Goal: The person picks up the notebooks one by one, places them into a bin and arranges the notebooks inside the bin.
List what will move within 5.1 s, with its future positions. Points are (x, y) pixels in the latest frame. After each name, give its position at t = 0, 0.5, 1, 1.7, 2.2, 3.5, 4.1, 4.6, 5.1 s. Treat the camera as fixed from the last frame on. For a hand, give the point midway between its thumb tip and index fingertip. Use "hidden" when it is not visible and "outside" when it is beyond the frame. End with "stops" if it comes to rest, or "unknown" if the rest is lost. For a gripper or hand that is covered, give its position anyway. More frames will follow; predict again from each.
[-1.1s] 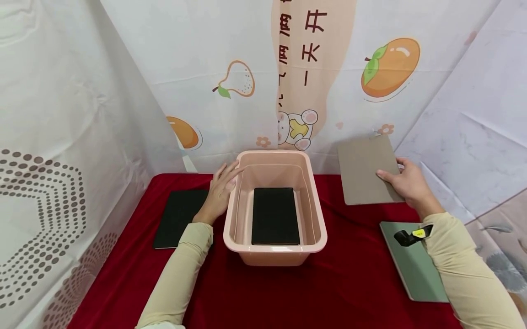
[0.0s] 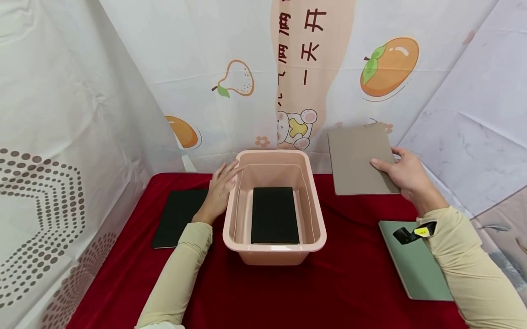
gray-brown notebook: (361, 161) (353, 156) (341, 154) (319, 154) (306, 156) (281, 177) (273, 182) (270, 185) (266, 188)
right hand: (378, 152) (372, 147) (358, 146) (335, 145) (322, 139) (290, 154) (280, 157) (276, 161) (273, 162)

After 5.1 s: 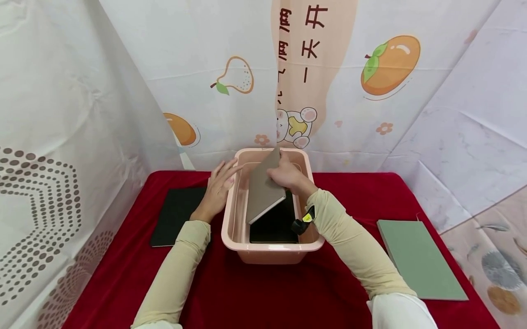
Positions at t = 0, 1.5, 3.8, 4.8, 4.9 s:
gray-brown notebook: (265, 186) (262, 192) (273, 212) stops
right hand: (272, 160) (268, 164) (277, 197) (265, 178) (265, 175)

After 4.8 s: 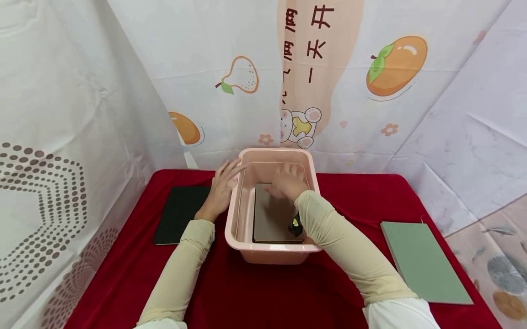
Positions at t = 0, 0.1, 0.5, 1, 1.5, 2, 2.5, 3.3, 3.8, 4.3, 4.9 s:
right hand: (269, 178) (268, 175) (268, 164) (265, 158) (282, 153) (295, 154) (309, 161) unknown

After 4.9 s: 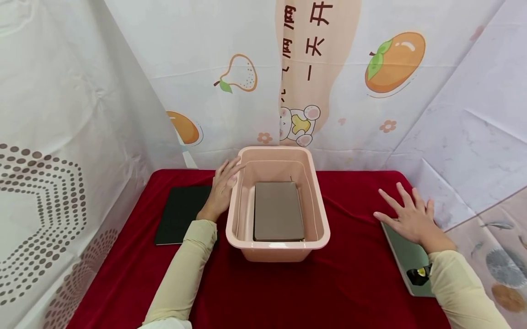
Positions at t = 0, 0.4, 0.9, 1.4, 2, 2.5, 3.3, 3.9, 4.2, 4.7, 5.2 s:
green notebook: (410, 257) (410, 257) (410, 257) (410, 257) (410, 257) (434, 258) (437, 258) (437, 259) (435, 257) (436, 255) (436, 247)
right hand: (379, 204) (385, 217) (396, 227) (409, 231) (426, 239) (430, 241) (431, 234) (432, 233) (435, 230) (437, 227) (435, 220)

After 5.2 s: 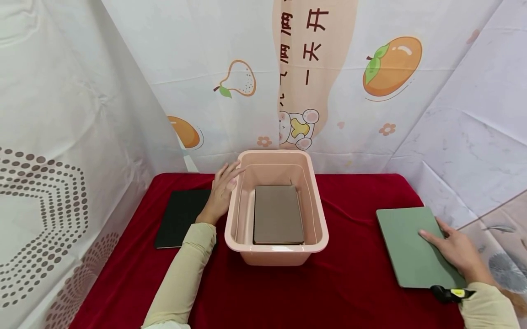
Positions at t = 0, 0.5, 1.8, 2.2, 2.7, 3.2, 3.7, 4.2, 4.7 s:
green notebook: (418, 247) (410, 239) (390, 215) (385, 209) (381, 196) (376, 186) (365, 177) (355, 169) (344, 165)
right hand: (435, 223) (426, 217) (406, 191) (401, 184) (398, 171) (395, 162) (383, 152) (373, 143) (359, 139)

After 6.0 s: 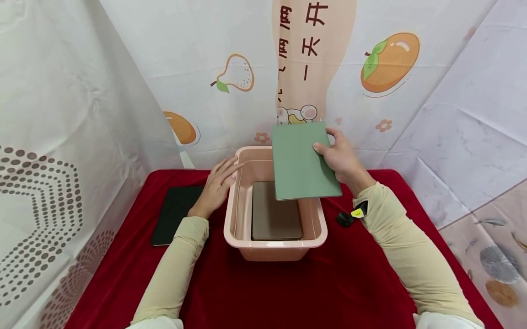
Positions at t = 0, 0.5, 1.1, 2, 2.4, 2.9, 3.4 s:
green notebook: (304, 161) (291, 162) (279, 168) (274, 185) (271, 188) (270, 191) (273, 194)
right hand: (319, 135) (307, 133) (294, 136) (281, 151) (279, 153) (277, 167) (284, 164)

